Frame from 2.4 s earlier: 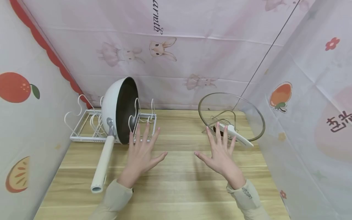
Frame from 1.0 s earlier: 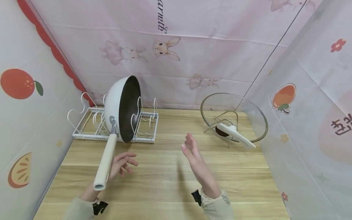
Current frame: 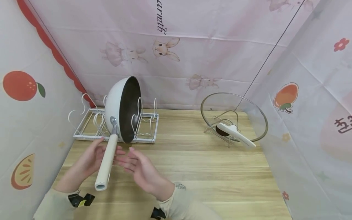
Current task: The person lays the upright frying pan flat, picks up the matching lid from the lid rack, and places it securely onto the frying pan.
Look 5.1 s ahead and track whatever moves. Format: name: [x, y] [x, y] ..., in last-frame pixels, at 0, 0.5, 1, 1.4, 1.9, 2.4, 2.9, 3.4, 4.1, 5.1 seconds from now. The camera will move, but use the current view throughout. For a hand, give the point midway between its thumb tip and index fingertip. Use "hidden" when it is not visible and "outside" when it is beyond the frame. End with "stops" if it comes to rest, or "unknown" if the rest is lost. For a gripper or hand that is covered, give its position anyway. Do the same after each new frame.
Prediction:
white frying pan with dark interior: [124, 109] [124, 109] [124, 110] [124, 109] [123, 108] [118, 98] [113, 86] [111, 74] [117, 71] [125, 75]
left hand: [110, 143] [116, 139] [116, 139] [119, 143] [118, 147] [116, 143] [114, 139] [112, 137] [114, 135] [124, 131]
right hand: [125, 150] [93, 160] [92, 163] [91, 165] [92, 169] [87, 172] [83, 178] [80, 184] [82, 189] [90, 172]

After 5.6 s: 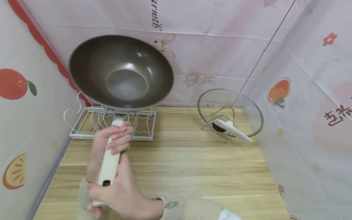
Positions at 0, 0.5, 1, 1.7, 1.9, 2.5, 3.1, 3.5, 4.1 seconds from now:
white frying pan with dark interior: [122, 75] [123, 81] [130, 82] [133, 84] [136, 87] [141, 89] [144, 86] [151, 85] [158, 85]
left hand: [122, 127] [123, 130] [123, 130] [124, 130] [127, 133] [131, 135] [134, 134] [134, 133] [131, 137]
right hand: [96, 164] [98, 163] [125, 166] [175, 72] [177, 78] [182, 80] [187, 79] [193, 81] [203, 86]

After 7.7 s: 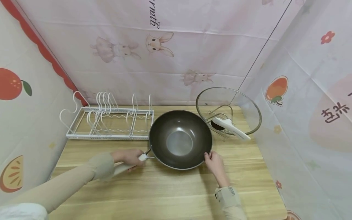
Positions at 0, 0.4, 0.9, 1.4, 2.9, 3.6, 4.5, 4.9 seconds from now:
glass lid with white handle: [229, 112] [229, 112] [229, 112] [229, 112] [229, 112] [229, 112] [238, 107] [244, 103]
left hand: [141, 164] [142, 155] [158, 140] [168, 121] [210, 124] [213, 126] [212, 122] [215, 124]
right hand: [205, 156] [206, 155] [214, 145] [230, 131] [226, 131] [226, 128] [232, 128] [237, 126]

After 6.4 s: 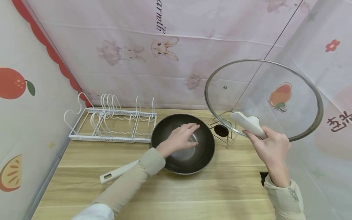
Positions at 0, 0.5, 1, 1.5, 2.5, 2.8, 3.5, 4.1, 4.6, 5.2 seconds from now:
glass lid with white handle: [263, 101] [264, 102] [260, 105] [250, 107] [216, 113] [207, 117] [191, 126] [190, 134] [188, 137] [185, 140]
left hand: [196, 134] [175, 142] [151, 155] [135, 165] [132, 166] stops
right hand: [251, 136] [248, 140] [241, 145] [232, 150] [223, 153] [218, 151] [205, 143] [201, 142] [197, 143] [193, 145]

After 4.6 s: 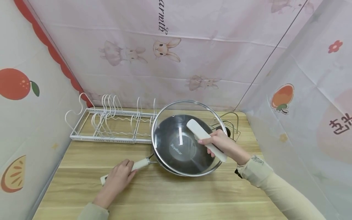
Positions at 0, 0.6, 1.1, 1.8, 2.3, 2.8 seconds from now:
glass lid with white handle: [190, 138] [187, 141] [186, 145] stops
right hand: [199, 145] [195, 146] [192, 149] stops

